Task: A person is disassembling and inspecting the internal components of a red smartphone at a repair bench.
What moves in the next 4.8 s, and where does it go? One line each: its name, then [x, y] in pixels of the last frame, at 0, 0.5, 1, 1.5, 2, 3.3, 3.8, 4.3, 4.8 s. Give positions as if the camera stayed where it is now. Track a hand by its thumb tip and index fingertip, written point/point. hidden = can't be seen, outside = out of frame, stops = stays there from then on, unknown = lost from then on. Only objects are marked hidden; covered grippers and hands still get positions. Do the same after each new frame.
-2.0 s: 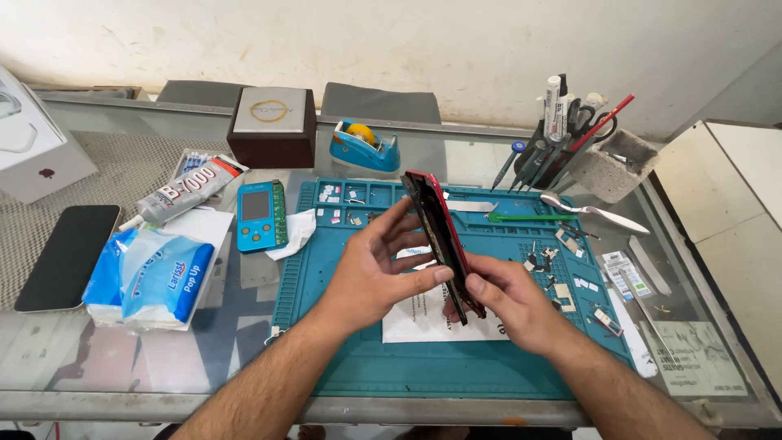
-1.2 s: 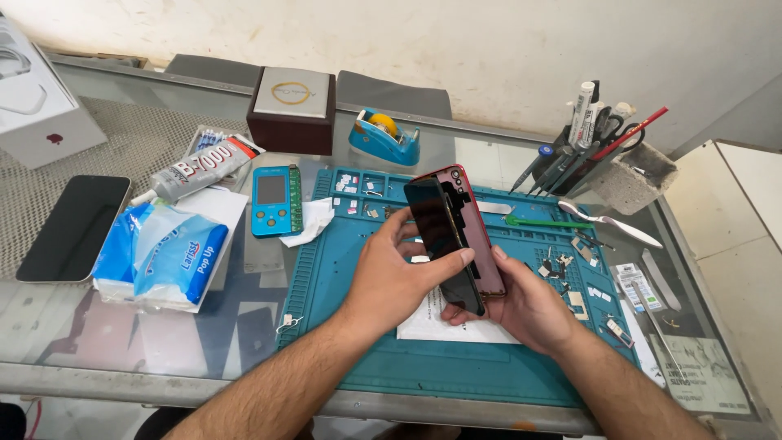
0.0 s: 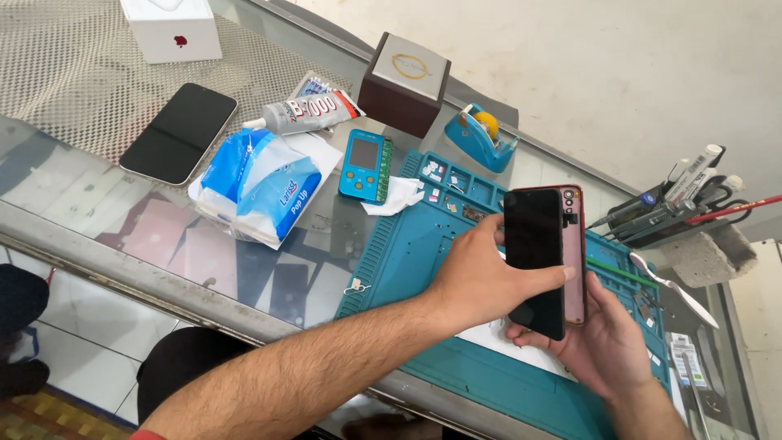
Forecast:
red smartphone: [544, 259] [552, 257] [557, 251] [565, 247] [557, 245] [553, 242] [544, 235] [547, 238] [551, 239]
left hand: [565, 269]/[527, 235] [578, 281]/[553, 211] [568, 284]/[562, 205] [574, 281]/[572, 205] [563, 275]/[561, 199] [569, 280]/[552, 192] [551, 247]/[541, 215] [556, 247]/[545, 212] [558, 247]/[550, 217]
right hand: [590, 277]/[536, 256] [576, 293]/[540, 262] [574, 299]/[561, 248] [572, 304]/[569, 250] [559, 305]/[565, 252] [563, 301]/[564, 254] [560, 304]/[581, 272] stops

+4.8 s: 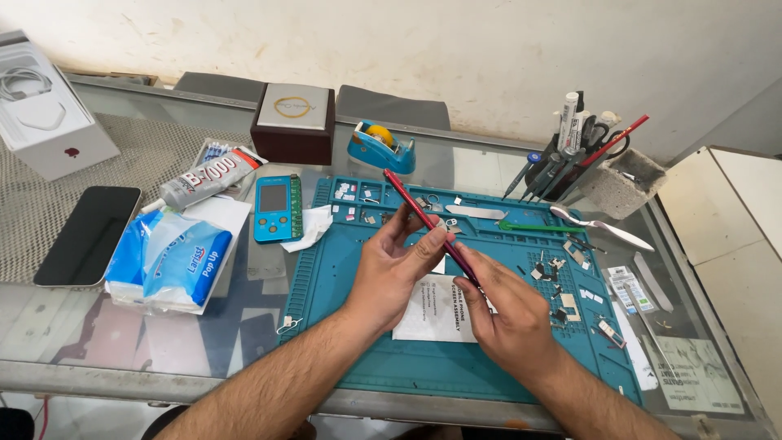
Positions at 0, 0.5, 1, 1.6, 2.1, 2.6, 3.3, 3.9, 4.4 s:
red smartphone: [433, 229] [427, 225] [428, 228] [428, 230] [418, 220] [427, 230] [483, 263] [492, 287] [477, 285]
left hand: [439, 234]/[434, 208] [420, 221]/[434, 216] [415, 221]/[434, 217] [407, 216]/[433, 216] [412, 219]/[423, 210] [425, 228]/[426, 208] [484, 296]/[461, 225] [467, 278]/[483, 260] [465, 276]/[473, 273]
right hand: [458, 282]/[463, 247] [458, 276]/[462, 242] [460, 279]/[467, 245] [472, 278]/[472, 250] [446, 282]/[459, 239] [458, 276]/[460, 251] [463, 265]/[474, 235] [482, 288]/[483, 269] [479, 296]/[475, 271]

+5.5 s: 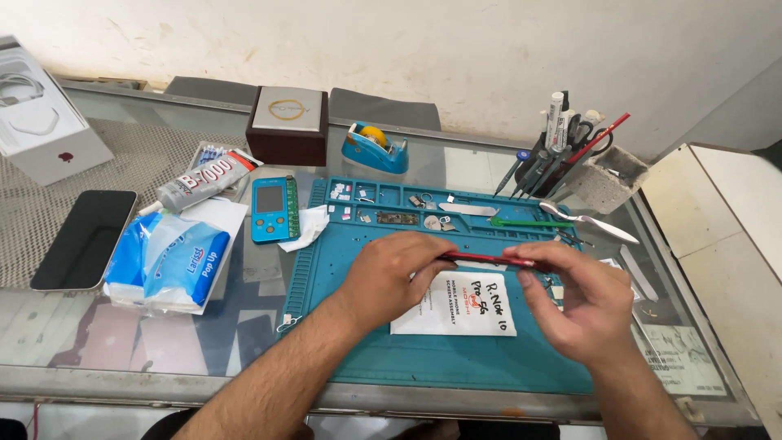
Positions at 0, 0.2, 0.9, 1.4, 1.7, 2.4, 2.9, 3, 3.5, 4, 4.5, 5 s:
red smartphone: [481, 259] [470, 276] [472, 270] [462, 263] [479, 269] [475, 280] [491, 294] [491, 295] [489, 284] [450, 269] [444, 263] [453, 261]
left hand: [447, 265]/[458, 249] [454, 276]/[457, 268] [453, 273]/[462, 261] [455, 275]/[468, 250] [443, 277]/[464, 252] [457, 287]/[464, 278] [465, 296]/[478, 282] [467, 298]/[481, 284] [434, 246]/[410, 250] [443, 248]/[427, 210] [468, 269]/[434, 206] [468, 259]/[441, 205]
right hand: [516, 271]/[520, 254] [475, 295]/[480, 268] [492, 277]/[486, 269] [483, 268]/[473, 258] [496, 281]/[492, 274] [481, 303]/[482, 281] [521, 318]/[522, 297] [522, 317]/[523, 301] [520, 314]/[522, 301] [474, 324]/[474, 289] [448, 288]/[444, 246] [462, 283]/[450, 248]

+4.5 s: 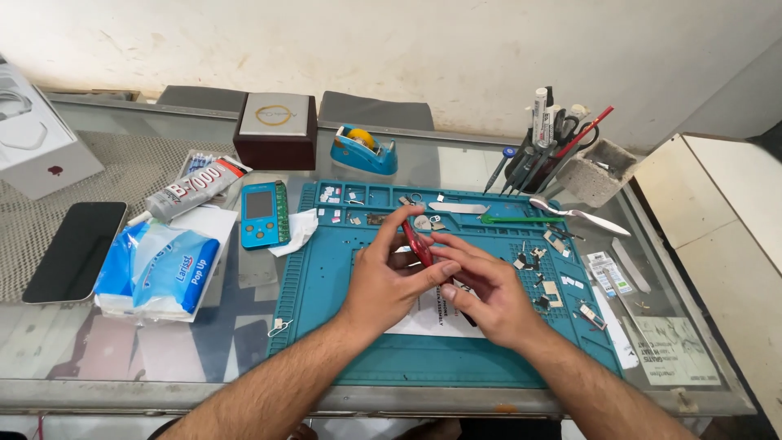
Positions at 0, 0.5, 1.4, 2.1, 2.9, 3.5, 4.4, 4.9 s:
red smartphone: [431, 263] [440, 261] [443, 264] [448, 265] [441, 259] stops
left hand: [455, 269]/[420, 207] [453, 259]/[427, 205] [458, 271]/[433, 213] [461, 270]/[434, 211] [450, 262]/[424, 204] [453, 283]/[443, 211] [456, 292]/[445, 209] [457, 296]/[443, 204]
right hand: [437, 288]/[433, 246] [450, 282]/[438, 247] [457, 287]/[440, 250] [463, 276]/[444, 247] [459, 272]/[441, 243] [449, 293]/[440, 249] stops

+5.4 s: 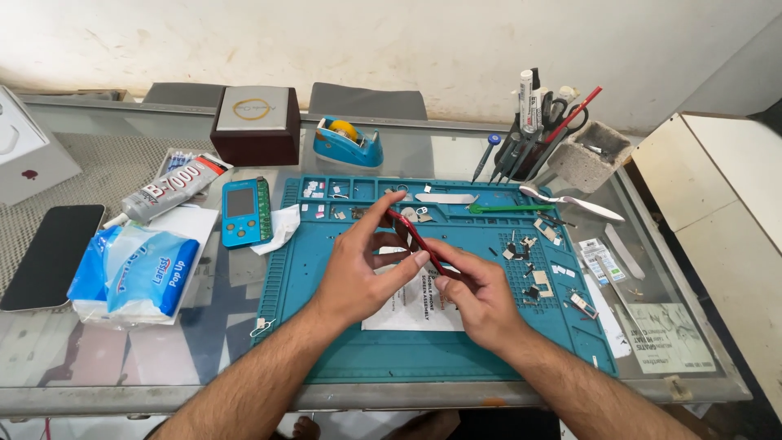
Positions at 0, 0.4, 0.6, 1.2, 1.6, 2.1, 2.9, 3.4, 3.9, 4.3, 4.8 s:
red smartphone: [420, 247] [420, 248] [419, 246] [420, 247] [417, 245] [417, 244] [416, 246] [414, 241] [440, 251] [415, 251] [400, 251]
left hand: [428, 260]/[407, 196] [430, 260]/[404, 195] [422, 247]/[394, 194] [433, 254]/[392, 190] [426, 247]/[383, 188] [421, 237]/[383, 190] [435, 262]/[401, 197] [441, 281]/[386, 185] [425, 281]/[405, 208] [392, 213]/[396, 216] [410, 232]/[379, 200]
right hand: [441, 280]/[427, 243] [438, 277]/[427, 241] [440, 270]/[430, 237] [440, 271]/[430, 240] [447, 264]/[431, 239] [442, 263]/[426, 238] [443, 267]/[429, 246] [447, 277]/[431, 243] [476, 237]/[476, 223] [443, 299]/[447, 274] [440, 306]/[427, 285]

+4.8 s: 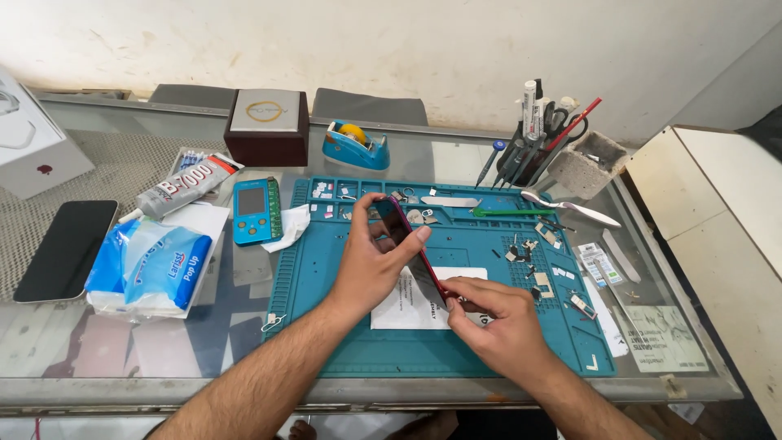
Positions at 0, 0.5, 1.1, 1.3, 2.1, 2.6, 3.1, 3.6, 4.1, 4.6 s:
red smartphone: [412, 249] [409, 253] [404, 251] [403, 251] [392, 248] [410, 264] [413, 271] [423, 282] [432, 284] [435, 281]
left hand: [422, 231]/[392, 201] [427, 245]/[399, 212] [420, 242]/[390, 218] [420, 242]/[388, 218] [414, 247]/[388, 220] [402, 284]/[411, 247] [440, 296]/[423, 257] [443, 306]/[433, 273] [453, 307]/[442, 251] [460, 318]/[439, 225]
right hand: [450, 303]/[438, 283] [447, 303]/[438, 290] [444, 293]/[431, 273] [444, 288]/[431, 273] [421, 269]/[416, 260] [433, 286]/[419, 253] [442, 276]/[419, 260] [450, 296]/[438, 290] [457, 300]/[443, 261] [445, 283]/[436, 278]

